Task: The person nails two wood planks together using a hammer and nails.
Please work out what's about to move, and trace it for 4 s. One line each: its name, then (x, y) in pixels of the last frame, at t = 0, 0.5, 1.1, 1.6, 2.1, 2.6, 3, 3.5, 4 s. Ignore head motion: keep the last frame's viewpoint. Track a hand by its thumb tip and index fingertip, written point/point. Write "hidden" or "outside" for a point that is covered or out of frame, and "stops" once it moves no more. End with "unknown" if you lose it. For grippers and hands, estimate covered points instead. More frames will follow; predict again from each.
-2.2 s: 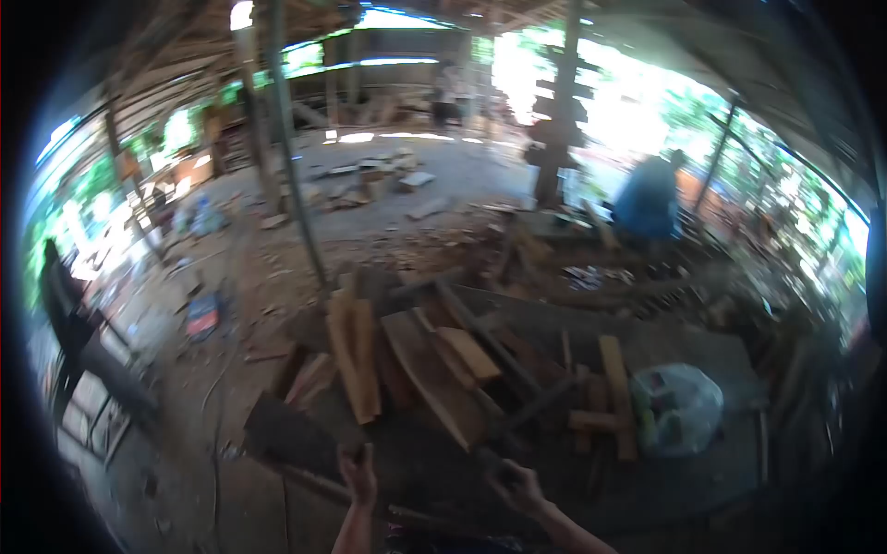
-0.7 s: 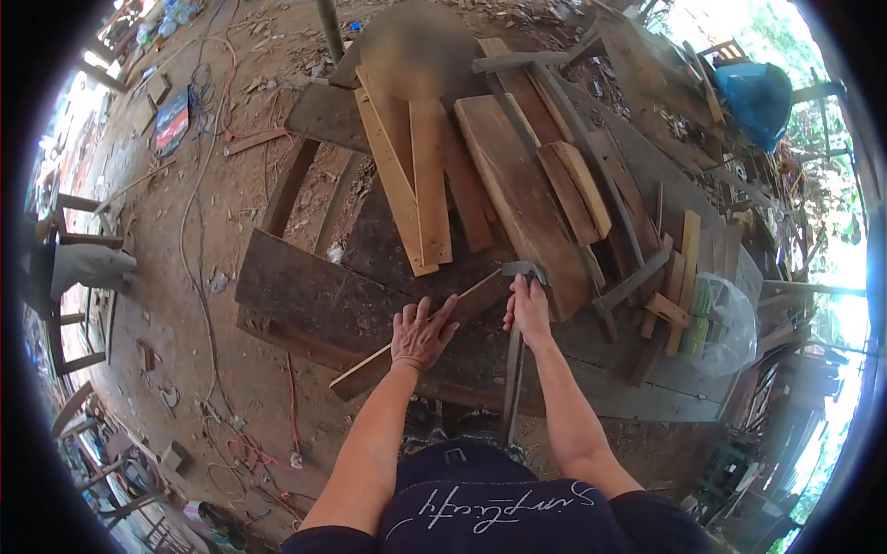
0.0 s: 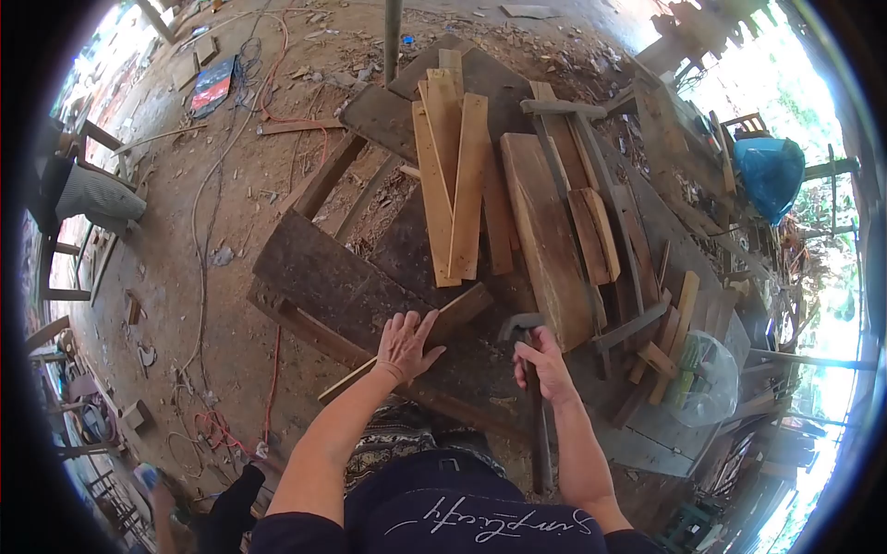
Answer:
claw hammer with a long wooden handle: (534, 385) (525, 348) (513, 347) (502, 349) (530, 372) (519, 388) (523, 386) (530, 379) (525, 390)
narrow light-brown wooden plank: (407, 343) (414, 348) (417, 350) (411, 353) (410, 340) (419, 329) stops
left hand: (441, 343)/(439, 311) (461, 330)/(455, 315) (467, 331)/(462, 309) (465, 330)/(461, 308) (472, 337)/(472, 322) (491, 324)/(480, 321) stops
right hand: (519, 342)/(524, 338) (516, 308)/(519, 304) (510, 301)/(516, 297) (504, 304)/(517, 294) (517, 338)/(528, 321) (524, 348)/(542, 333) (522, 348)/(537, 333) (525, 338)/(535, 327) (519, 353)/(531, 341)

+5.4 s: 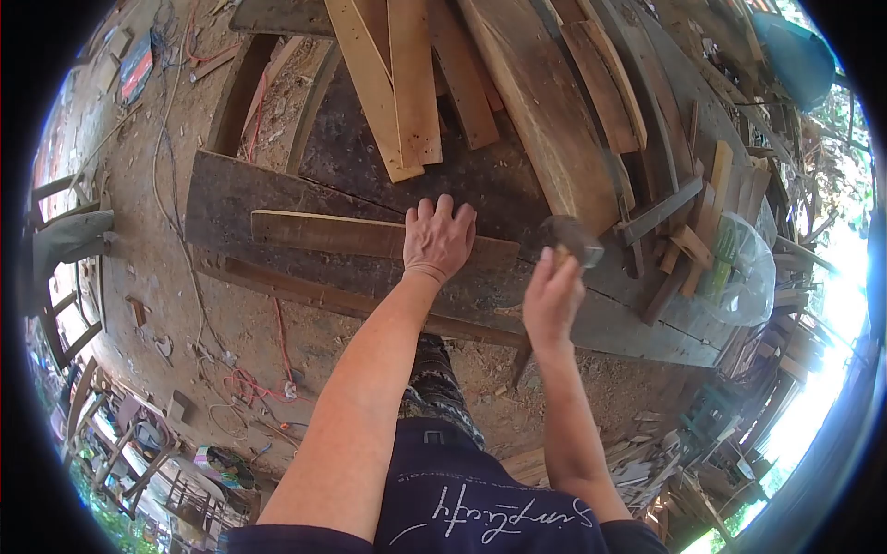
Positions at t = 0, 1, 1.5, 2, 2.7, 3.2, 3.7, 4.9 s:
claw hammer with a long wooden handle: (546, 298) (526, 314) (539, 338) (528, 320) (560, 360) (572, 351) (576, 338) (573, 338)
narrow light-brown wooden plank: (384, 240) (383, 239) (388, 238) (387, 237) (392, 233) (395, 237) (385, 246) (385, 279)
left hand: (469, 221)/(462, 220) (470, 220)/(463, 217) (470, 218)/(461, 217) (470, 217)/(461, 218) (476, 212)/(466, 212) (492, 227)/(470, 220) (370, 263)/(329, 236) (270, 250)/(257, 233)
right hand: (537, 262)/(554, 243) (530, 264)/(548, 248) (528, 282)/(544, 270) (528, 267)/(545, 252) (560, 312)/(563, 306) (558, 319)/(565, 312) (561, 316)/(569, 305) (559, 322)/(574, 309)

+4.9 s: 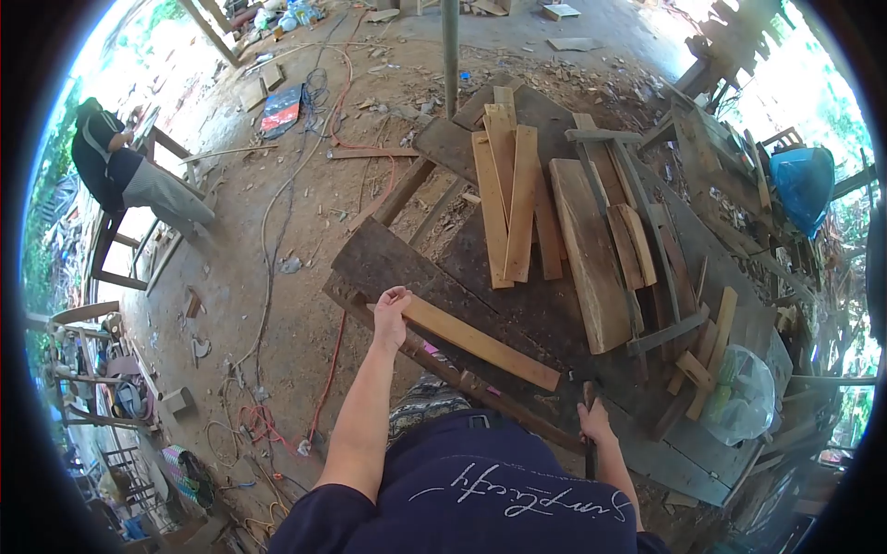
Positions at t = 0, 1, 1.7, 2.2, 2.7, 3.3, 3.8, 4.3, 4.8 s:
claw hammer with a long wooden handle: (589, 422) (592, 416) (570, 389) (408, 261) (342, 225) (368, 239) (381, 242) (389, 258) (458, 318)
narrow light-brown wooden plank: (474, 342) (483, 346) (356, 312) (335, 312) (327, 309) (326, 308) (324, 308) (325, 308) (332, 296)
left hand: (409, 296)/(401, 284) (451, 328)/(448, 324) (337, 277)/(344, 279) (341, 290)/(335, 300) (333, 284)/(330, 295) (331, 283)/(329, 293) (330, 283)/(328, 293) (332, 284)/(328, 294) (323, 269)/(334, 285)
right hand: (580, 406)/(592, 402) (581, 408)/(595, 398) (559, 393)/(566, 388) (403, 268)/(410, 263) (334, 233)/(342, 223) (362, 243)/(367, 228) (372, 242)/(378, 231) (369, 256)/(382, 238) (439, 310)/(451, 313)

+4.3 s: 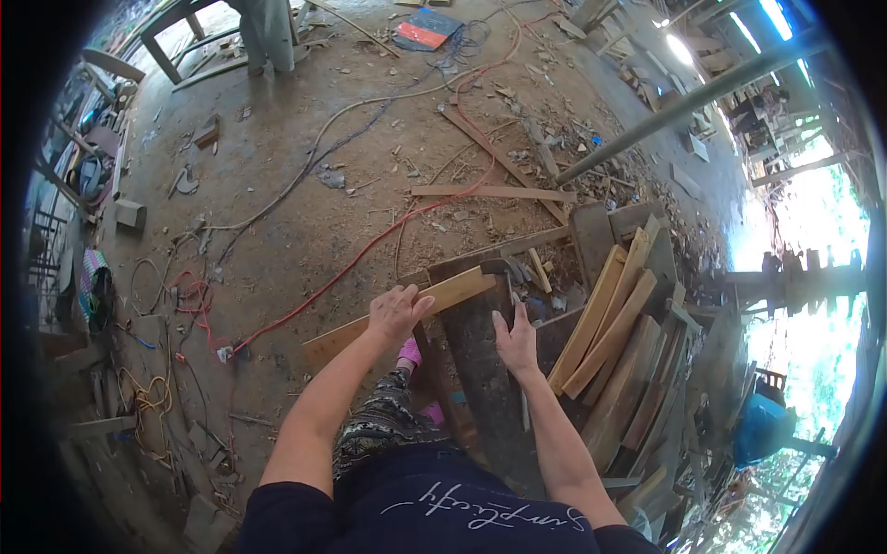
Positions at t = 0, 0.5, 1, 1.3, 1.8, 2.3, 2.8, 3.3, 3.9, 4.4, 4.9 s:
claw hammer with a long wooden handle: (514, 330) (536, 422) (554, 459) (562, 472) (559, 491) (547, 471) (548, 474) (547, 479) (559, 477) (570, 467) (539, 470)
narrow light-brown wooden plank: (399, 313) (433, 324) (459, 337) (467, 403) (485, 385) (493, 388) (491, 385) (498, 391) (517, 404) (513, 399) (502, 395)
left hand: (431, 301)/(412, 301) (451, 298)/(439, 311) (475, 356)/(463, 320) (488, 395)/(493, 396) (497, 422)/(524, 399) (547, 402)/(546, 392) (538, 396)/(542, 390) (551, 396)/(545, 390) (544, 396)/(541, 391) stops
right hand: (498, 314)/(515, 302) (527, 406)/(529, 410) (552, 453)/(550, 458) (554, 464)/(556, 465) (559, 472)/(556, 480) (545, 457)/(550, 461) (542, 464)/(549, 464) (535, 515)/(545, 499) (546, 537)/(547, 519) (547, 526)/(557, 510) (501, 506)/(509, 496)

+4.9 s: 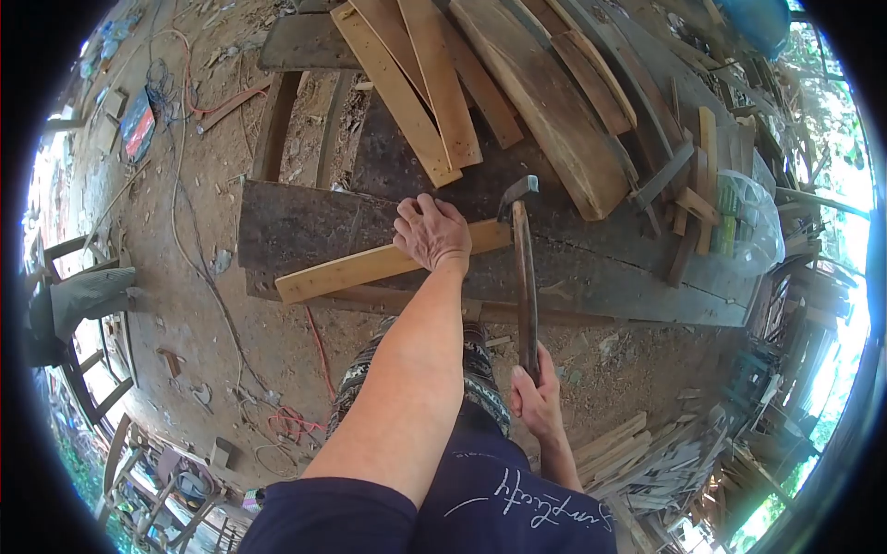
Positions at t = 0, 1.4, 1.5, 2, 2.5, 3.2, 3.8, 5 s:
claw hammer with a long wooden handle: (525, 281) (573, 326) (578, 319) (568, 275) (503, 239) (484, 223) (598, 231) (576, 214)
narrow light-brown wooden plank: (395, 259) (404, 258) (399, 258) (392, 258) (355, 232) (353, 206) (359, 204) (355, 210)
left hand: (438, 202)/(431, 204) (451, 198)/(436, 199) (448, 200)/(434, 201) (441, 202)/(425, 201) (313, 220)/(271, 242) (335, 197)/(291, 193) (329, 192)/(289, 192) (734, 426)/(742, 435)
right hand: (516, 371)/(527, 341) (585, 401)/(577, 384) (587, 394)/(581, 375) (581, 306)/(591, 307) (538, 263)/(551, 255) (522, 244)/(534, 232) (617, 249)/(626, 240) (601, 233)/(611, 227)

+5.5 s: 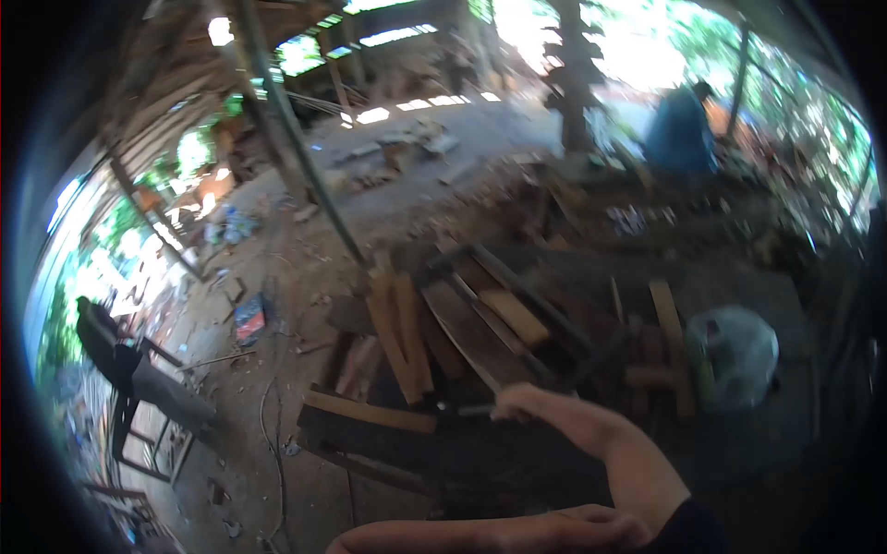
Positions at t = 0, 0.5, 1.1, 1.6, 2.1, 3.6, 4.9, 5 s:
claw hammer with a long wooden handle: (474, 410) (479, 406) (487, 433) (481, 410) (488, 426) (493, 427) (503, 430) (502, 429)
left hand: (635, 517)/(642, 541) (502, 528)/outside (437, 489)/(430, 474) (422, 457)/(421, 443) (418, 468)/(415, 463) (428, 489)/(432, 480) (414, 247)/(395, 217) (411, 249)/(393, 219)
right hand: (489, 418)/(506, 415) (484, 412)/(494, 403) (498, 449)/(515, 444) (482, 430)/(506, 428) (488, 433)/(517, 430) (499, 438)/(516, 436) (499, 439)/(525, 431) (499, 437)/(525, 430)

